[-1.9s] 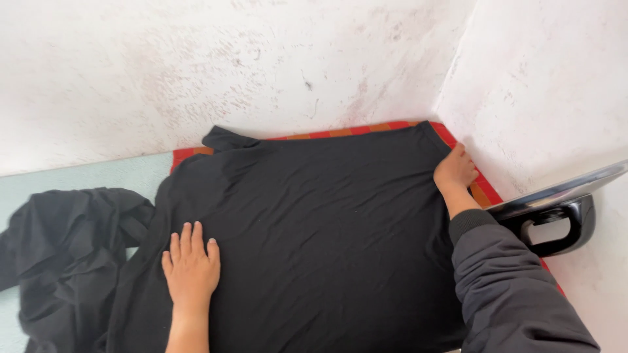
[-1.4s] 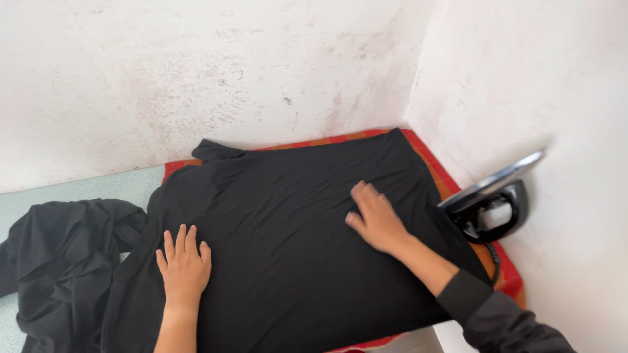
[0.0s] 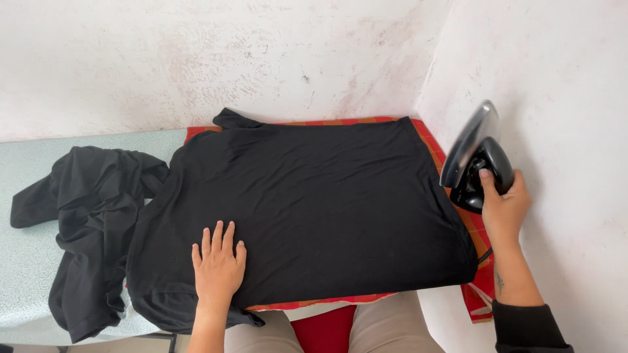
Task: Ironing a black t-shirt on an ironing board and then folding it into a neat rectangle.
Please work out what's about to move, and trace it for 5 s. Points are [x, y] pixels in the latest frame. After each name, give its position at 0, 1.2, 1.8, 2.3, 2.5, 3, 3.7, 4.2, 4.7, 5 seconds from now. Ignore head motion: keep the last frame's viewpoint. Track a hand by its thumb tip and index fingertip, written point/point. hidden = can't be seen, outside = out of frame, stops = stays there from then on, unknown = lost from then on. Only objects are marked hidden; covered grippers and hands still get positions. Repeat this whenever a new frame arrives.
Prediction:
black t-shirt: [304, 214] [304, 214] [304, 214] [304, 214] [304, 214] [287, 181] [273, 196] [302, 214] [304, 217] [319, 220]
black and silver clothes iron: [476, 162] [445, 216] [374, 231] [352, 231] [318, 248] [288, 208] [249, 173] [228, 150] [228, 151] [273, 198]
left hand: [240, 246]/[231, 224] [233, 236]/[212, 218] [232, 234]/[213, 220] [221, 205]/[201, 201] [209, 166]/[192, 159] [191, 151]/[182, 150] [171, 142]/[169, 141] [172, 144]/[167, 144] [191, 152]/[191, 142] [211, 148]/[198, 142]
right hand: [485, 170]/[494, 188] [442, 192]/[467, 206] [361, 225]/[384, 205] [347, 226]/[371, 214] [316, 253]/[335, 225] [292, 208]/[304, 188] [238, 169]/[262, 158] [215, 141]/[236, 130] [214, 143]/[236, 136] [266, 199]/[286, 183]

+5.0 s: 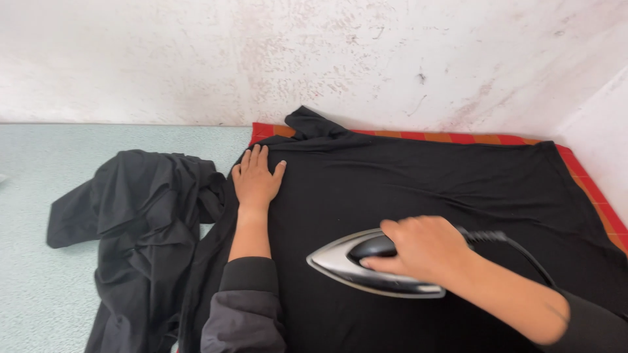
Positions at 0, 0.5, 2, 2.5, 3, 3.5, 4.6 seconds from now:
black and silver clothes iron: [378, 263] [434, 171] [437, 175] [458, 267] [587, 245] [557, 241] [569, 193]
left hand: [283, 161]/[266, 150] [286, 161]/[267, 151] [373, 197]/[357, 178] [373, 204]/[361, 183] [420, 186]/[414, 167] [486, 145]/[490, 139] [412, 151]/[400, 142]
right hand: [368, 264]/[391, 236] [419, 153]/[452, 150] [420, 158]/[447, 156] [441, 247]/[463, 236] [575, 221]/[600, 221] [550, 230]/[568, 232] [572, 166]/[590, 178]

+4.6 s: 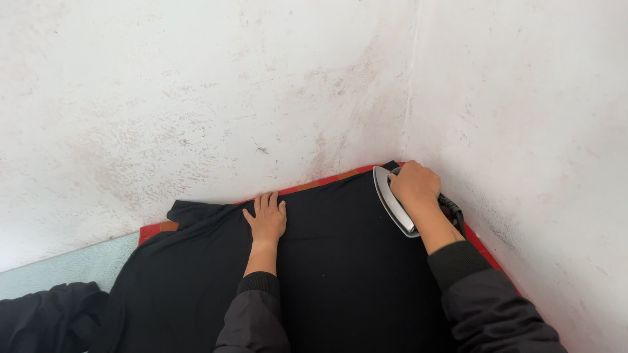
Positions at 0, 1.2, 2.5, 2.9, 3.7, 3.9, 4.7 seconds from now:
black and silver clothes iron: [399, 199] [357, 192] [319, 337] [293, 249] [387, 251] [371, 278] [246, 276]
left hand: [282, 201]/[276, 194] [274, 210]/[268, 203] outside outside outside/[143, 342] outside/[145, 348] outside
right hand: [390, 178]/[409, 182] [341, 174]/[367, 168] [300, 328]/[324, 290] [272, 227]/[300, 219] [368, 232]/[398, 217] [355, 265]/[382, 248] [220, 258]/[251, 235]

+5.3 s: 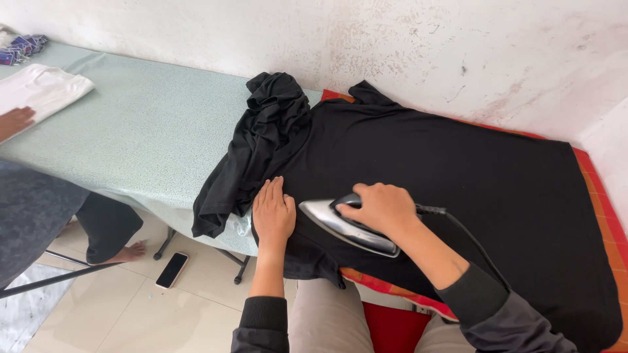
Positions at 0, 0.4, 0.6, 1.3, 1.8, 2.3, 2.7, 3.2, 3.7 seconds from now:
black and silver clothes iron: [351, 224] [498, 223] [527, 230] [396, 231] [333, 183] [361, 205] [516, 233] [517, 287] [387, 218]
right hand: [338, 209]/[357, 194] [495, 192]/[521, 201] [527, 198]/[554, 208] [386, 215]/[407, 205] [319, 165]/[340, 157] [353, 186]/[372, 179] [523, 207]/[544, 213] [508, 266]/[533, 275] [372, 198]/[394, 198]

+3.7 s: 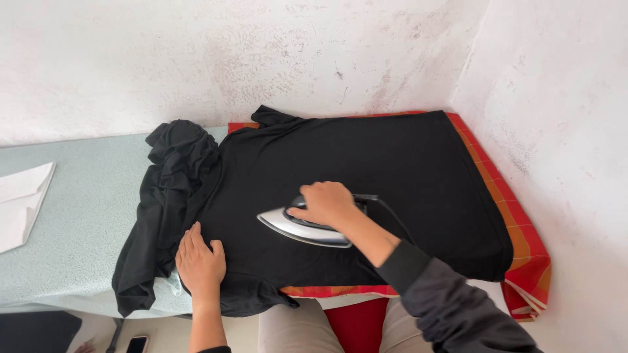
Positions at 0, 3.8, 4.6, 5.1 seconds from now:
black t-shirt: [348, 186] [323, 139] [350, 205] [366, 210]
black and silver clothes iron: [306, 225] [527, 183] stops
left hand: [210, 243]/[196, 225] [146, 94]/[148, 107] [171, 258]/[159, 262] [50, 269]/[58, 239]
right hand: [288, 211]/[311, 204] [494, 78]/[499, 64] [527, 239]/[525, 241] [520, 278]/[527, 267]

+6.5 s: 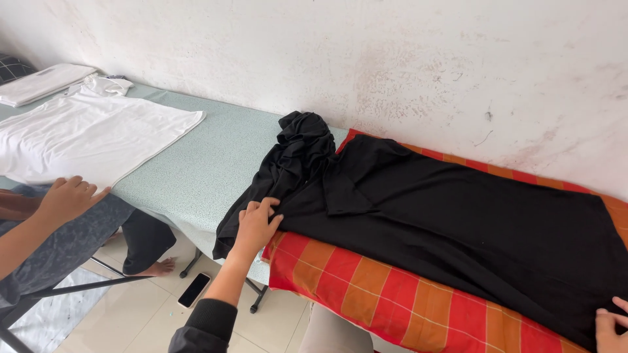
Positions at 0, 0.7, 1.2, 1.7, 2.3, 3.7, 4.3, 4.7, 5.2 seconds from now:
black t-shirt: [451, 226] [452, 225] [446, 223] [444, 221] [444, 233] [446, 237] [441, 239] stops
left hand: [282, 217]/[280, 204] [283, 214]/[280, 212] [285, 219]/[277, 220] [279, 217]/[272, 217] [272, 217]/[268, 219] [278, 218]/[268, 214] [282, 218]/[267, 206] stops
right hand: [598, 306]/[611, 294] [620, 349]/outside [617, 319]/[615, 297] [599, 293]/[610, 274] outside outside outside [602, 330]/[613, 327] [625, 351]/outside

